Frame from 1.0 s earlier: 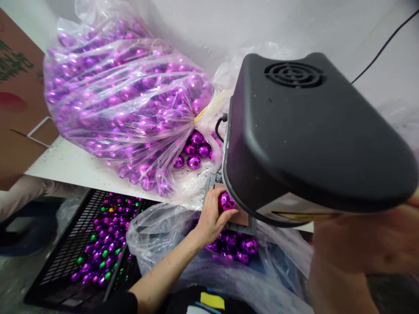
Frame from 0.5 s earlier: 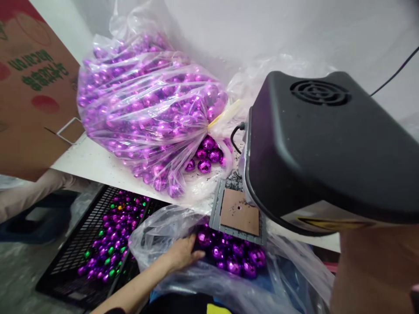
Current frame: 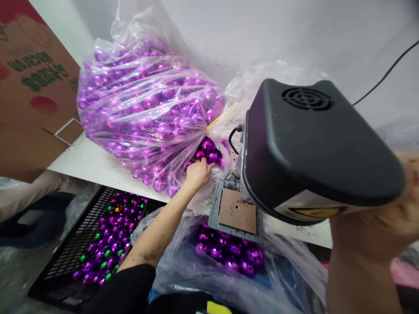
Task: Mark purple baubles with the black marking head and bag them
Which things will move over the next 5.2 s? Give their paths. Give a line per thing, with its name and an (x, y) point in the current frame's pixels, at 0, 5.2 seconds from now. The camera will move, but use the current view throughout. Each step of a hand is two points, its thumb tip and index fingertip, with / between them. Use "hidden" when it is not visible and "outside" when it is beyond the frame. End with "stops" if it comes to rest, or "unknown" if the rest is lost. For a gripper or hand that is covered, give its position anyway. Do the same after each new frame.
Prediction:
left hand: (212, 164)/(207, 161) (213, 186)/(214, 175)
right hand: (385, 155)/(347, 161) (354, 159)/(331, 157)

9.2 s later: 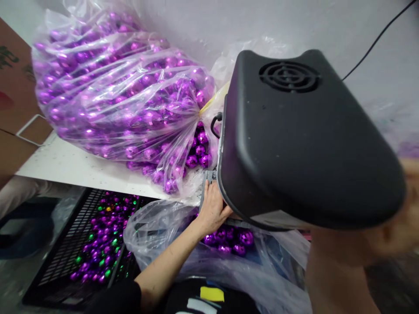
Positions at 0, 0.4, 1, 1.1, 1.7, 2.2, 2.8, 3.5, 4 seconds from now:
open clear plastic bag of baubles: (219, 249) (219, 249) (222, 248) (221, 252) (222, 259) (222, 259) (217, 256) stops
shiny purple bauble: hidden hidden hidden hidden hidden hidden hidden (218, 191) (227, 197)

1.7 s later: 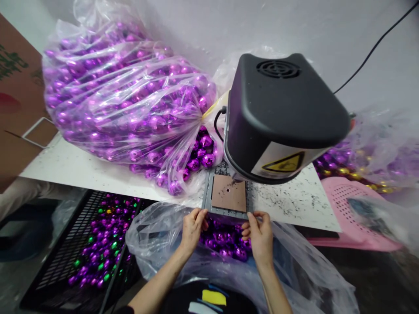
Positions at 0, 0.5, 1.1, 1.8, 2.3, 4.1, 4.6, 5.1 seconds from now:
shiny purple bauble: hidden hidden hidden (221, 182) (229, 189) (229, 187) (226, 198) hidden
left hand: (207, 208)/(206, 220) (209, 203)/(210, 214) (203, 171)/(207, 162) (226, 184)/(223, 173) (237, 191)/(235, 180) (239, 193)/(236, 181) (232, 207)/(229, 188) (202, 168)/(199, 161)
right hand: (249, 212)/(253, 214) (242, 214)/(249, 211) (257, 210)/(259, 208) (303, 158)/(302, 155) (347, 139)/(342, 130) unknown

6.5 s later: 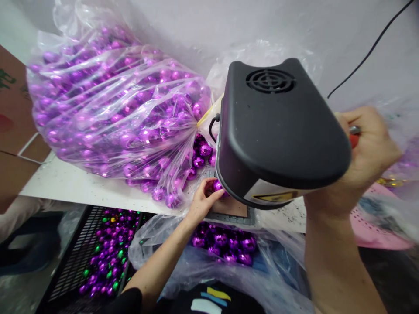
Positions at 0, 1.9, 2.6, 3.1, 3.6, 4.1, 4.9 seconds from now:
orange-handled press lever: (354, 138) hidden hidden (361, 161) (353, 140) stops
shiny purple bauble: (218, 187) hidden (232, 195) hidden hidden hidden hidden
shiny purple bauble: hidden hidden hidden hidden (205, 184) (211, 194) (218, 191)

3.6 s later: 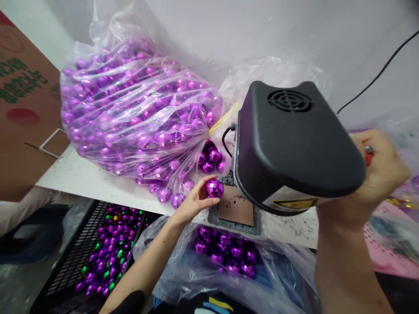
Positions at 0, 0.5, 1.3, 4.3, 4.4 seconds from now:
orange-handled press lever: (367, 157) (368, 156) (367, 157) (385, 211) (385, 211)
shiny purple bauble: (214, 188) (219, 200) (226, 197) (237, 203) (238, 203)
left hand: (219, 199)/(216, 177) (216, 191)/(221, 193) (234, 201)/(230, 189) (246, 209)/(243, 195) (246, 209)/(242, 194)
right hand: (342, 137)/(328, 154) (344, 135)/(330, 153) (361, 132)/(328, 151) unknown

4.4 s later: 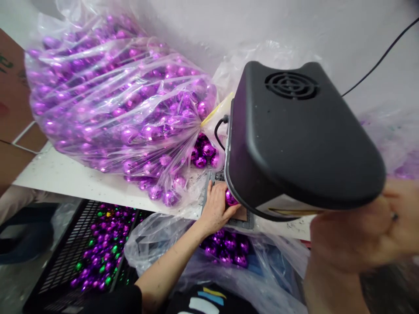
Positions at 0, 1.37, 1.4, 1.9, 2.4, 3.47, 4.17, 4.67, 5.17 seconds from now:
orange-handled press lever: (392, 215) (390, 173) (390, 173) hidden hidden hidden hidden hidden hidden
shiny purple bauble: hidden (212, 190) (213, 193) (220, 194) (230, 199) (228, 203) (229, 202) (230, 201) hidden
left hand: (239, 204)/(236, 189) (206, 184)/(211, 180) (208, 188)/(213, 181) (224, 200)/(219, 184) (236, 205)/(234, 191) (240, 205)/(237, 190) (239, 203)/(236, 189) (237, 210)/(233, 194) (205, 186)/(212, 177)
right hand: (370, 185)/(328, 178) (385, 152)/(329, 162) (385, 152)/(329, 161) (357, 125)/(330, 155) (365, 126)/(328, 153) unknown

